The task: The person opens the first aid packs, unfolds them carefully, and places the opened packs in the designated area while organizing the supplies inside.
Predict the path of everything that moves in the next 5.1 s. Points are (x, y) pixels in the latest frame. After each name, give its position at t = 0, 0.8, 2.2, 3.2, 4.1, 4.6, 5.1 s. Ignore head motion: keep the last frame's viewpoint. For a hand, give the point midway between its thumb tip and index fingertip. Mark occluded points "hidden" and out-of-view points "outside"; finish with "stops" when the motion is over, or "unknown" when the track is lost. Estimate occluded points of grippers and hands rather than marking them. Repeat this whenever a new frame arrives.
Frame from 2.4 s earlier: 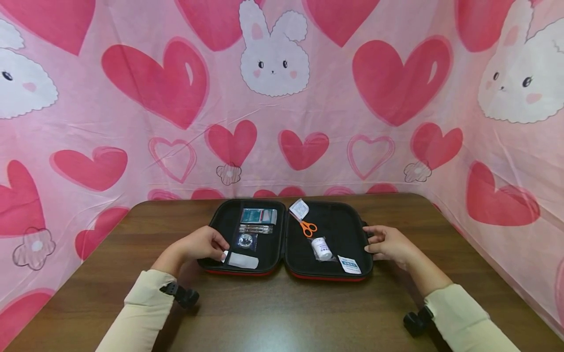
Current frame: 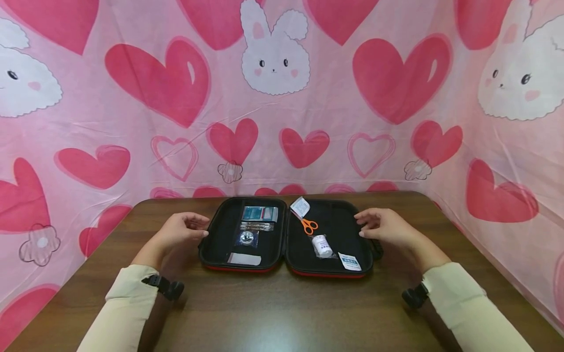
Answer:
small white wipe packet: (300, 207) (300, 207) (300, 206) (301, 210) (310, 208) (324, 209) (337, 213)
right hand: (359, 228) (341, 214) (306, 198) (302, 206) (316, 202) (328, 203) (342, 206)

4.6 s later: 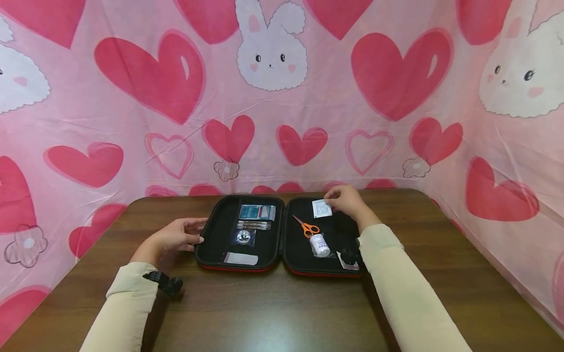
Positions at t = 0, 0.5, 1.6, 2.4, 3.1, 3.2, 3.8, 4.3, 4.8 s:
small white wipe packet: (322, 208) (336, 212) (334, 211) (323, 212) stops
right hand: (326, 202) (340, 204) (341, 205) (333, 209) (333, 211) (335, 210) (340, 215) (339, 232) (341, 256)

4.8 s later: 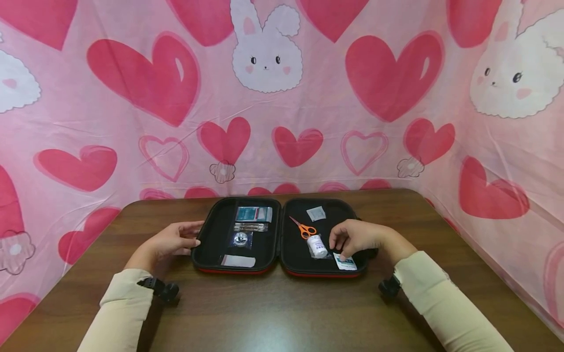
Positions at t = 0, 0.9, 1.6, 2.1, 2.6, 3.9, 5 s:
white packet with blue label: (345, 262) (350, 258) (343, 230) (343, 222) (344, 223) (337, 224) (321, 225)
right hand: (338, 256) (344, 249) (348, 224) (348, 216) (348, 217) (343, 221) (328, 222)

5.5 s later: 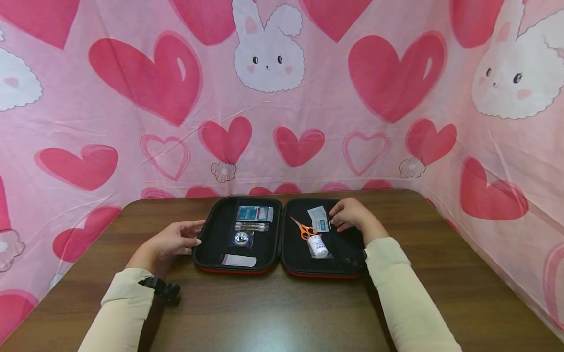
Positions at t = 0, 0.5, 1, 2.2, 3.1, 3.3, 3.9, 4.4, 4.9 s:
wrapped white gauze roll: (318, 246) (318, 246) (318, 246) (326, 255) (344, 238) (350, 234) (346, 231) (338, 242) (332, 243)
right hand: (332, 220) (332, 220) (327, 229) (320, 253) (354, 235) (359, 231) (352, 232) (345, 245) (342, 246)

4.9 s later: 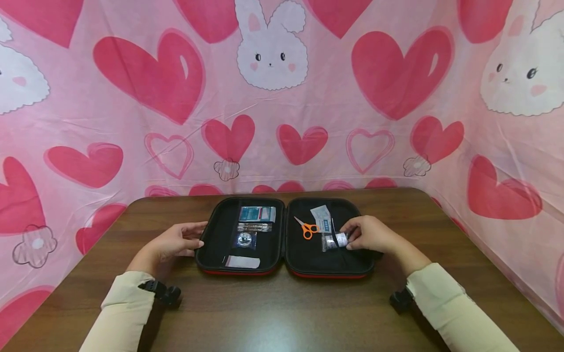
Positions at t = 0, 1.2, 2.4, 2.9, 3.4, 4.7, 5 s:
wrapped white gauze roll: (336, 241) (320, 239) stops
small orange-handled scissors: (306, 228) (306, 228) (306, 228) (306, 228) (298, 231) (316, 219) (321, 214)
right hand: (346, 243) (335, 239) (328, 221) (310, 219) (302, 230) (322, 216) (332, 211)

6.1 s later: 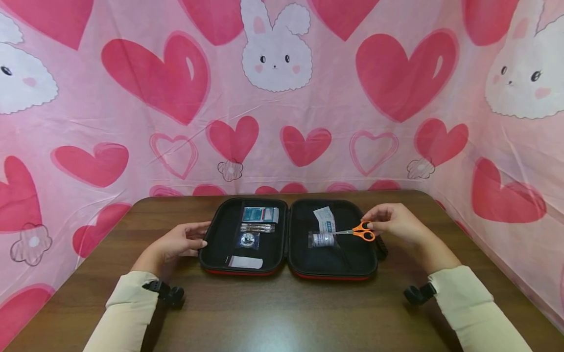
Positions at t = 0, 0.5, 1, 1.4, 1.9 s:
small orange-handled scissors: (358, 232) (365, 246) (346, 253) (335, 260) (330, 259)
right hand: (368, 225) (373, 239) (354, 249) (345, 253) (345, 253)

